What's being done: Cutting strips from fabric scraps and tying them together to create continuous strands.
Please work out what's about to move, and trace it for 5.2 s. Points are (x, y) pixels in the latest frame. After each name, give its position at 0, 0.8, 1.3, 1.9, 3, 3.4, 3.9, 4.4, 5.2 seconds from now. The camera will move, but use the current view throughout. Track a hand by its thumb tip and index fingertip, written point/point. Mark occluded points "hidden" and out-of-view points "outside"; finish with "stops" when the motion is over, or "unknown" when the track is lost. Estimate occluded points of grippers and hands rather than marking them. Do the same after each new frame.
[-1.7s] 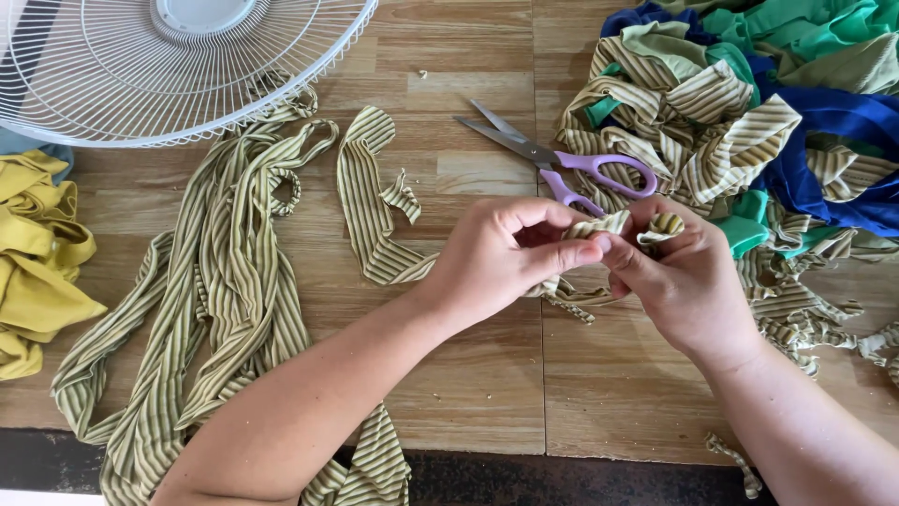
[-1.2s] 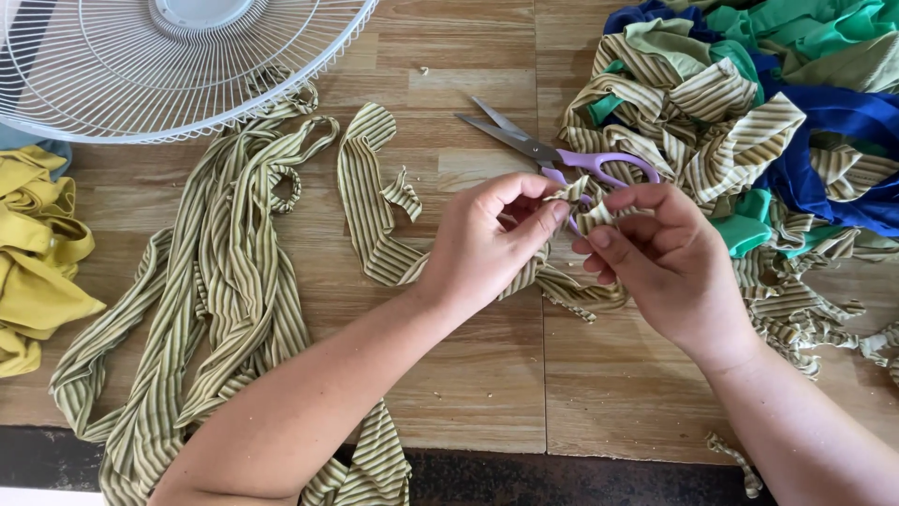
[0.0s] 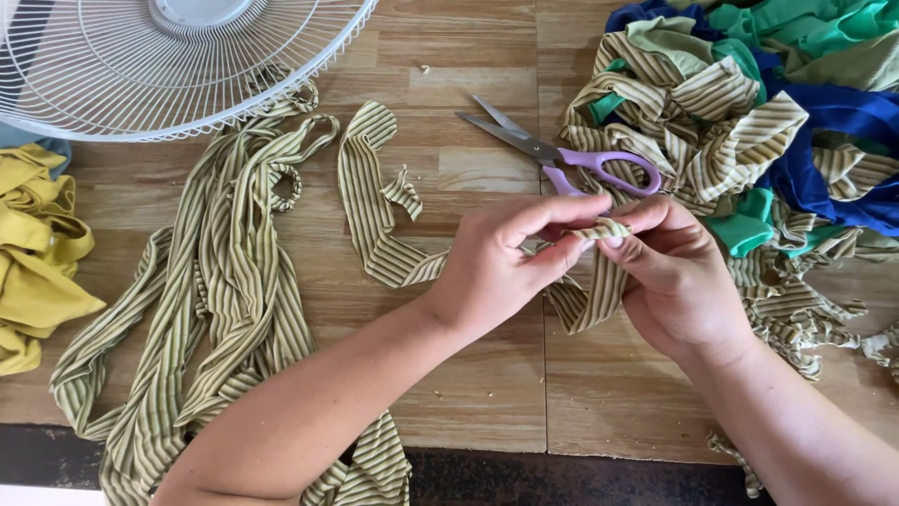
knotted striped fabric strip: (601, 242) (576, 239) (588, 233) (573, 180) (554, 192) (430, 233) (558, 189) (526, 250) (532, 325)
left hand: (583, 248)/(602, 201) (570, 222)/(582, 207) (570, 234)/(567, 221) (532, 193)/(535, 186) (517, 182)/(521, 184) (568, 244)/(603, 179) (522, 204)/(522, 223) (532, 197)/(530, 186) (573, 259)/(590, 245)
right hand: (616, 239)/(626, 233) (575, 251)/(586, 252) (705, 193)/(703, 200) (849, 125)/(824, 148) (719, 170)/(705, 181) (594, 254)/(582, 264) (836, 121)/(802, 141) (577, 316)/(599, 345) (551, 318)/(531, 265)

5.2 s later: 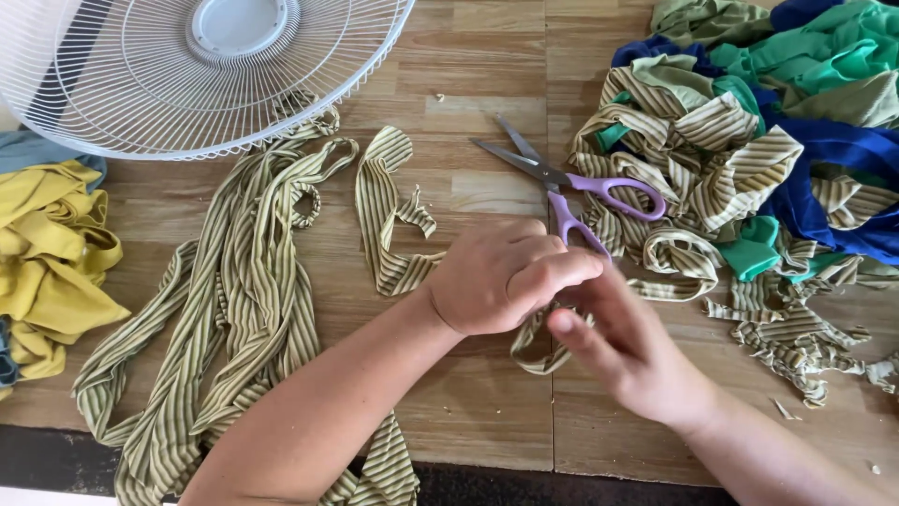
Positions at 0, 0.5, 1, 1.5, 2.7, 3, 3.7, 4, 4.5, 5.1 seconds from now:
knotted striped fabric strip: (537, 330) (533, 252) (516, 175) (433, 214) (347, 166) (372, 252) (311, 283) (308, 178) (335, 181) (358, 170)
small striped fabric offcut: (416, 212) (416, 212) (416, 212) (416, 212) (416, 212) (416, 212) (482, 292) (511, 326) (559, 383) hidden
left hand: (576, 270)/(592, 256) (532, 188)/(531, 191) (479, 150)/(511, 170) (422, 122)/(448, 116) (217, 58)/(278, 82) (277, 200)/(253, 141) (396, 265)/(394, 237) (349, 181)/(353, 167) (365, 179)/(365, 173) (372, 151)/(365, 152)
right hand: (555, 325)/(537, 274) (595, 303)/(570, 322) (644, 246)/(642, 225) (615, 382)/(607, 392) (562, 123)/(549, 130) (495, 71)/(481, 84) (408, 246)/(417, 244) (393, 209)/(368, 208) (550, 399)/(568, 408) (718, 270)/(745, 239)

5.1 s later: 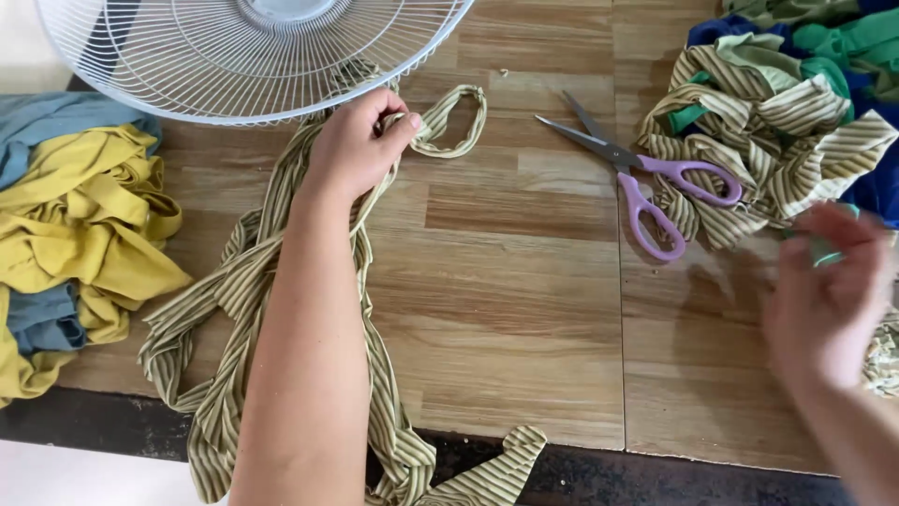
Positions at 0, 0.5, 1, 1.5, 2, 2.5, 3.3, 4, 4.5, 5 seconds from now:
knotted striped fabric strip: (414, 138) (401, 127) (437, 114) (365, 227) stops
purple-handled scissors: (629, 160) (629, 160) (629, 160) (657, 180) (617, 136) (601, 73) (556, 130) (545, 123) (541, 135) (551, 145)
tangled striped fabric bunch: (766, 138) (766, 138) (766, 138) (766, 138) (738, 145) (649, 211) (637, 200) (635, 197) (619, 220) (623, 210)
green fabric strip: (685, 117) (685, 117) (685, 117) (685, 117) (685, 117) (685, 117) (656, 89) (625, 253) (680, 233) (715, 177)
olive green fabric scrap: (759, 59) (759, 59) (759, 59) (759, 59) (759, 59) (759, 59) (737, 75) (628, 138) (677, 117) (721, 25)
royal blue fabric scrap: outside outside outside outside outside outside outside (889, 116) outside (789, 137)
left hand: (415, 122)/(406, 124) (386, 141)/(405, 129) (432, 157)/(415, 123) (649, 203)/(674, 119) (577, 129)/(580, 103) (556, 83)/(565, 28) (538, 118)/(542, 104) (548, 114)/(551, 93) (544, 121)/(543, 113) (564, 125)/(559, 121)
right hand: (791, 249)/(825, 215) (503, 87)/(501, 81) (807, 325)/(809, 293) (834, 197)/(853, 136) (701, 210)/(746, 157) (678, 180)/(670, 177) (742, 151)/(746, 87) (699, 196)/(664, 120) (715, 156)/(659, 122) outside

